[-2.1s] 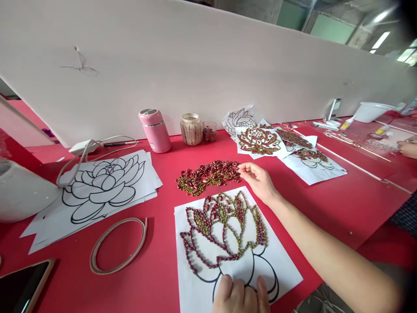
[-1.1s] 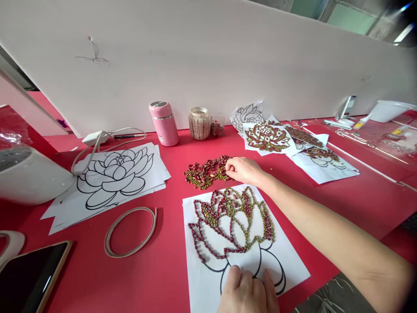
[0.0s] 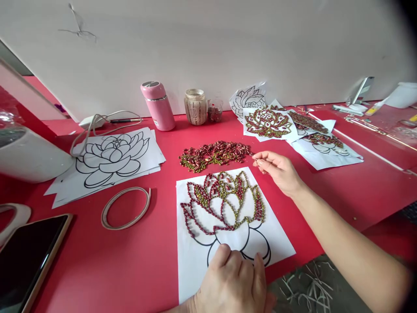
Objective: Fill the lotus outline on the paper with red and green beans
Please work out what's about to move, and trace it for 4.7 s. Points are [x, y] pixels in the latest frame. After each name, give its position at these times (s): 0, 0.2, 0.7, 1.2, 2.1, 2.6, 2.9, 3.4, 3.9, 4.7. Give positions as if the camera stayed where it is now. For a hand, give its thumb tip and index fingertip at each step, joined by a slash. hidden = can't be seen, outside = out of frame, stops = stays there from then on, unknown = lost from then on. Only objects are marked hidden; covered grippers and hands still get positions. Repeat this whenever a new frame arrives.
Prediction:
small red bean: [253, 158] [254, 157] [252, 173] [248, 185] [247, 190] [248, 187] [248, 186] [247, 186] hidden hidden
left hand: [269, 283]/[263, 258] [281, 287]/[268, 259] [279, 261]/[269, 235] [281, 256]/[265, 238] [279, 254]/[263, 238] [283, 255]/[263, 238] [280, 256]/[261, 236] [260, 235]/[259, 239] [263, 233]/[259, 242] [282, 267]/[264, 251]
right hand: [259, 161]/[255, 159] [260, 161]/[255, 158] [257, 175]/[252, 174] [253, 186]/[251, 187] [252, 190]/[250, 192] [251, 186]/[249, 187] [251, 185]/[251, 185] [248, 187]/[251, 187] [251, 171]/[248, 168] [234, 157]/[236, 159]

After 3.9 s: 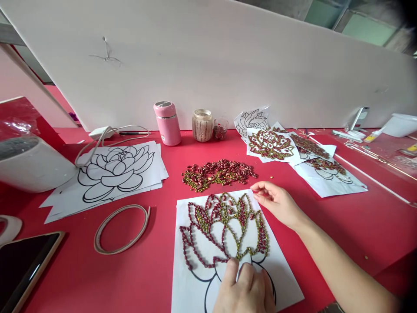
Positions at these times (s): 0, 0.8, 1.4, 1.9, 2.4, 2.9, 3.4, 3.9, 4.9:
small red bean: hidden [235, 177] [246, 190] [249, 223] [248, 225] [248, 223] [251, 214] hidden hidden
left hand: [269, 270]/[263, 280] outside/[269, 292] [285, 310]/[267, 289] [284, 312]/[269, 288] [284, 312]/[269, 289] [285, 312]/[267, 288] [292, 303]/[267, 273] [282, 296]/[269, 271] [293, 310]/[268, 296]
right hand: [255, 195]/[252, 191] [237, 177]/[239, 180] [247, 191]/[248, 192] [253, 224]/[254, 228] [251, 225]/[253, 230] [250, 224]/[254, 223] [255, 213]/[254, 203] [252, 207]/[251, 197] [234, 180]/[230, 182]

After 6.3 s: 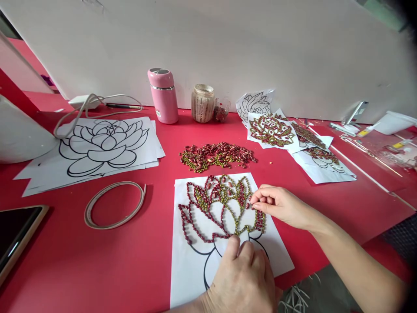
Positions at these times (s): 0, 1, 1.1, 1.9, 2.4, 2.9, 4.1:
small red bean: hidden hidden hidden [242, 162] [241, 162] [248, 157] [244, 178]
left hand: [279, 279]/[263, 267] [284, 273]/[262, 263] [277, 260]/[262, 260] unknown
right hand: [254, 205]/[251, 207] [251, 203]/[260, 201] [251, 203]/[260, 202] [244, 163]/[245, 166] [242, 164]/[245, 166] [249, 158]/[250, 161] [247, 179]/[249, 182]

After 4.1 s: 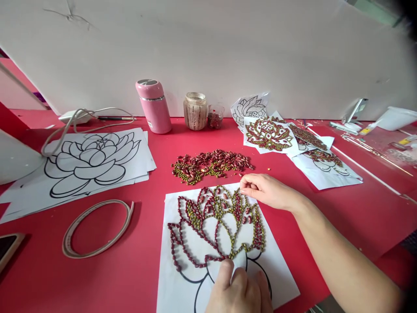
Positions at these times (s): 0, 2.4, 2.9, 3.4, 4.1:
small red bean: hidden hidden hidden [252, 166] [238, 173]
right hand: [243, 190]/[246, 194] [256, 171]/[256, 163] [254, 172]/[254, 165] [253, 170]/[253, 168] [240, 175]/[241, 175]

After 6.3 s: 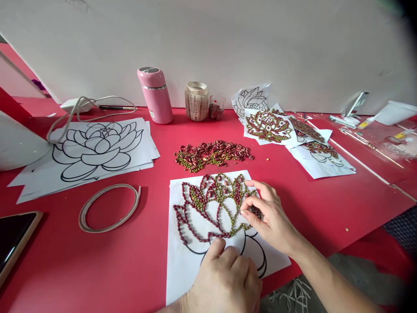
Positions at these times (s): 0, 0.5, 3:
right hand: [245, 210]/[245, 214] [245, 212]/[245, 213] [238, 156]/[236, 156]

